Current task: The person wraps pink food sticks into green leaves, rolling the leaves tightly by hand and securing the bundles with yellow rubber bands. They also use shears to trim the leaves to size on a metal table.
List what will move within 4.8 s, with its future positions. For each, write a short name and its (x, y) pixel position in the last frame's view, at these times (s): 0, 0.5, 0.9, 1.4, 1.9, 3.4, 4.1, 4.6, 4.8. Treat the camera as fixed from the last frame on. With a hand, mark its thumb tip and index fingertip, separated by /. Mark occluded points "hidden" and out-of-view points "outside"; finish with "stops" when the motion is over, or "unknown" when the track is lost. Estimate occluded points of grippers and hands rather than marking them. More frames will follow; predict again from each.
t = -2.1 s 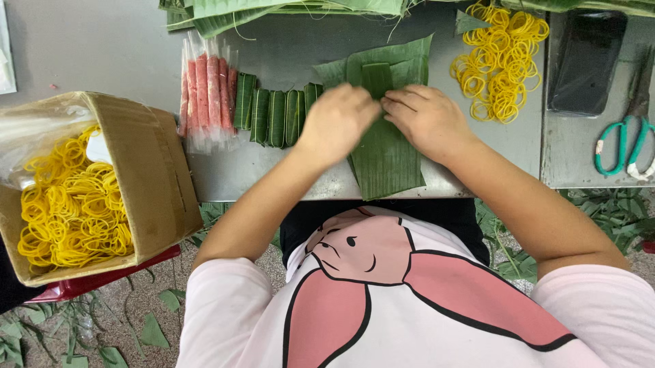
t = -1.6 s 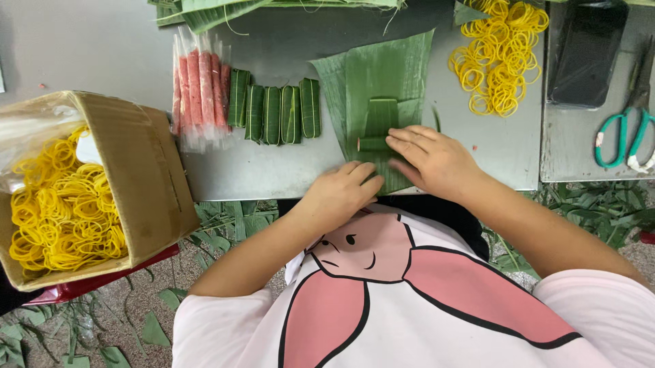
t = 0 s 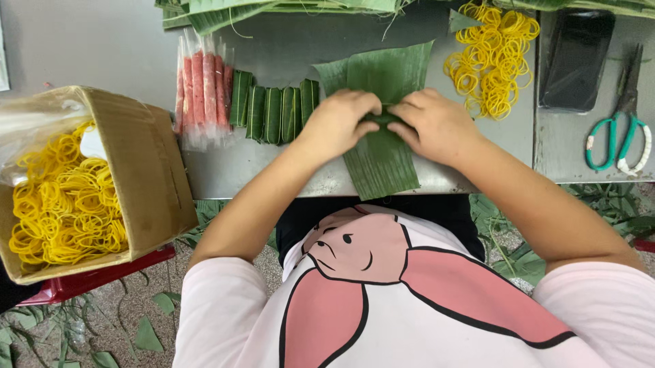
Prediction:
green banana leaf roll: (385, 102) (386, 90) (385, 71) (388, 77) (348, 90) (411, 166) (412, 193) (403, 201) (405, 203)
left hand: (377, 127)/(375, 112) (376, 107)/(379, 87) (378, 92)/(377, 58) (391, 88)/(387, 46) (346, 85)/(344, 63) (393, 206)/(395, 112) (406, 200)/(421, 144) (385, 198)/(426, 213) (404, 206)/(430, 195)
right hand: (393, 129)/(393, 113) (392, 106)/(392, 90) (400, 90)/(396, 61) (400, 91)/(411, 30) (432, 133)/(419, 149) (413, 204)/(416, 132) (404, 213)/(403, 175) (404, 198)/(410, 190) (404, 216)/(410, 192)

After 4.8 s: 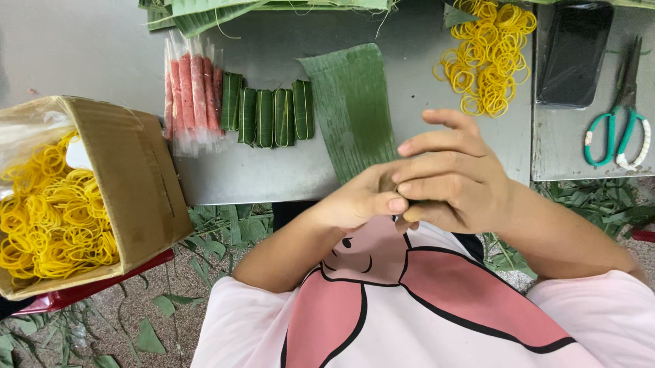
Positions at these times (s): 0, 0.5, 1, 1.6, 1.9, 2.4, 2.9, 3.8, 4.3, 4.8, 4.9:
green banana leaf roll: (399, 196) (418, 169) (423, 190) (399, 150) (379, 144) (372, 130) (327, 118) (377, 184) (248, 133) (249, 128) (250, 126)
wide pale banana leaf sheet: outside outside outside outside outside outside outside outside outside (314, 52) (333, 52)
yellow rubber band: hidden hidden hidden (489, 66) (402, 127) (374, 149) (369, 153) (399, 178) hidden hidden hidden
left hand: (398, 200)/(426, 188) (402, 178)/(425, 135) (415, 214)/(421, 143) (402, 190)/(387, 111) (377, 183)/(381, 106) (383, 173)/(354, 87) (351, 157)/(315, 84) (374, 223)/(386, 137) (264, 154)/(237, 94) (260, 42)/(278, 30) (287, 45)/(302, 37)
right hand: (398, 210)/(404, 185) (433, 148)/(424, 145) (433, 157)/(419, 150) (493, 69)/(494, 65) (407, 134)/(411, 130) (397, 187)/(396, 183) (455, 199)/(415, 209) (403, 151)/(386, 154) outside/(317, 7) (415, 64)/(405, 72) (420, 66)/(412, 81)

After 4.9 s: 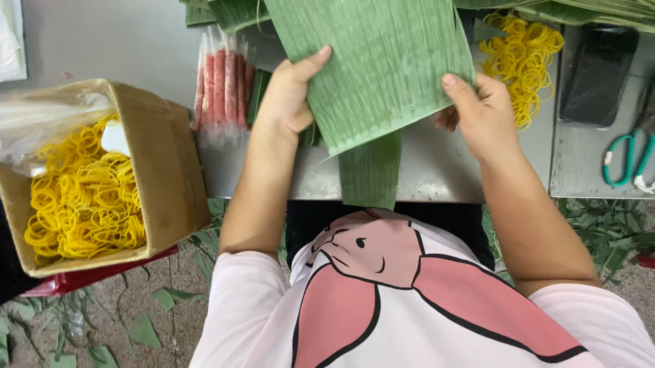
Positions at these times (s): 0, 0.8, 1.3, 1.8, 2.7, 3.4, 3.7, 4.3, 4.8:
wide pale banana leaf sheet: (374, 61) (378, 16) (383, 13) stops
long banana leaf strip: hidden (109, 153) (443, 86) (370, 190) (396, 120) (411, 112) stops
pink food stick in plastic: hidden hidden hidden hidden hidden (239, 61) (250, 60) (400, 149) (403, 154)
left hand: (324, 50)/(336, 45) (151, 142)/(99, 121) (366, 142)/(377, 139) (382, 163)/(389, 155) (381, 199)/(388, 177) (249, 73)/(224, 65) (267, 85)/(244, 55) (370, 140)/(383, 145) (394, 151)/(384, 149)
right hand: (448, 83)/(438, 96) (403, 18)/(400, 26) (438, 87)/(439, 67) (390, 144)/(401, 128) (392, 162)/(377, 145) (403, 163)/(393, 143) (391, 171)/(395, 146) (432, 152)/(423, 167) (414, 156)/(422, 150)

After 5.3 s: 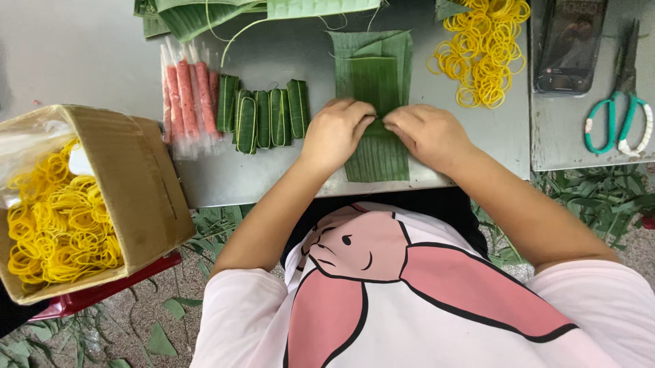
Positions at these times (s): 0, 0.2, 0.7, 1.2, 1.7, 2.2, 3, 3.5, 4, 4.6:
banana leaf outer wrapper: (377, 156) (377, 156) (377, 156) (377, 156) (377, 156) (368, 101) (367, 113) (369, 109) (371, 113) (364, 125)
long banana leaf strip: (375, 94) (371, 97) (370, 90) (370, 85) (366, 130) (378, 135) hidden hidden hidden hidden
left hand: (372, 122)/(370, 114) (374, 147)/(371, 132) (370, 121)/(370, 107) (370, 135)/(375, 115) (363, 178)/(366, 167) (380, 134)/(371, 126) (371, 149)/(368, 138) (370, 125)/(361, 120) (369, 138)/(363, 118) (369, 128)/(370, 101)
right hand: (388, 131)/(389, 122) (390, 143)/(389, 127) (385, 127)/(381, 109) (393, 111)/(381, 90) (383, 169)/(379, 142) (392, 158)/(386, 138) (380, 159)/(376, 140) (379, 135)/(379, 120) (395, 142)/(377, 122) (386, 125)/(384, 92)

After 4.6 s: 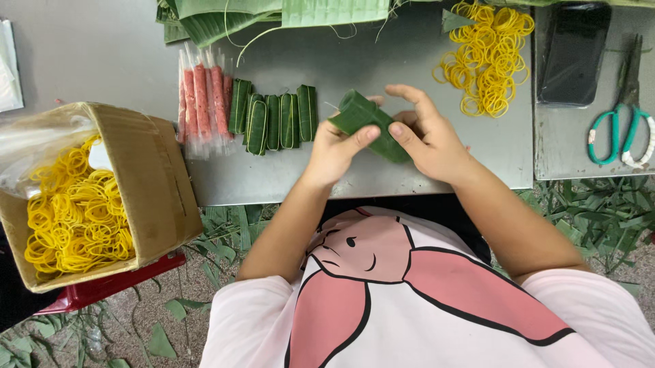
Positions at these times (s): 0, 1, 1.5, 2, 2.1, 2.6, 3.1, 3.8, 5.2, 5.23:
banana leaf outer wrapper: (372, 127) (398, 151) (385, 166) (396, 181) (395, 180) (392, 171) (399, 191) (376, 143) (336, 117) (345, 128)
yellow rubber band: hidden hidden hidden hidden hidden hidden hidden (453, 60) (356, 133) (355, 139)
left hand: (376, 130)/(378, 104) (384, 204)/(383, 106) (381, 176)/(389, 121) (370, 184)/(417, 153) (370, 187)/(422, 161) (389, 207)/(390, 138) (398, 211)/(389, 148) (391, 179)/(364, 104) (372, 142)/(303, 83) (378, 148)/(310, 93)
right hand: (392, 128)/(391, 95) (405, 186)/(420, 112) (381, 185)/(373, 153) (385, 190)/(383, 179) (381, 196)/(379, 180) (402, 146)/(391, 133) (400, 157)/(407, 165) (445, 75)/(452, 70) (486, 140)/(418, 146) (469, 128)/(407, 127)

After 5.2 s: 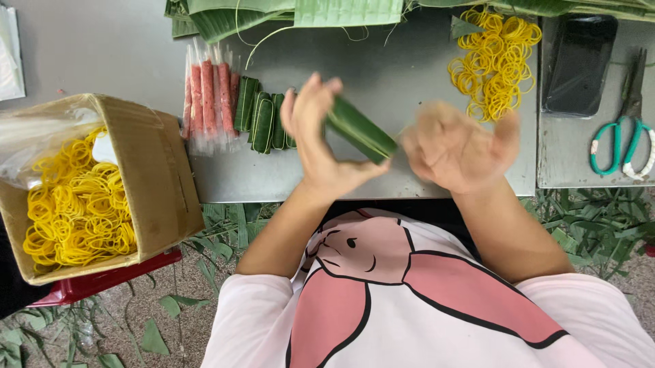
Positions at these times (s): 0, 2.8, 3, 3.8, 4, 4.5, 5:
banana leaf outer wrapper: (359, 129) (284, 125) stops
bunch of banana leaves: hidden (581, 6) (502, 16) (476, 25) (425, 50) (427, 45) (471, 48)
left hand: (389, 151)/(325, 93) (513, 1)/outside outside (449, 71)/outside (408, 91)/(379, 22) (432, 47)/(410, 1) (424, 82)/(402, 39)
right hand: (481, 135)/(418, 131) outside unknown

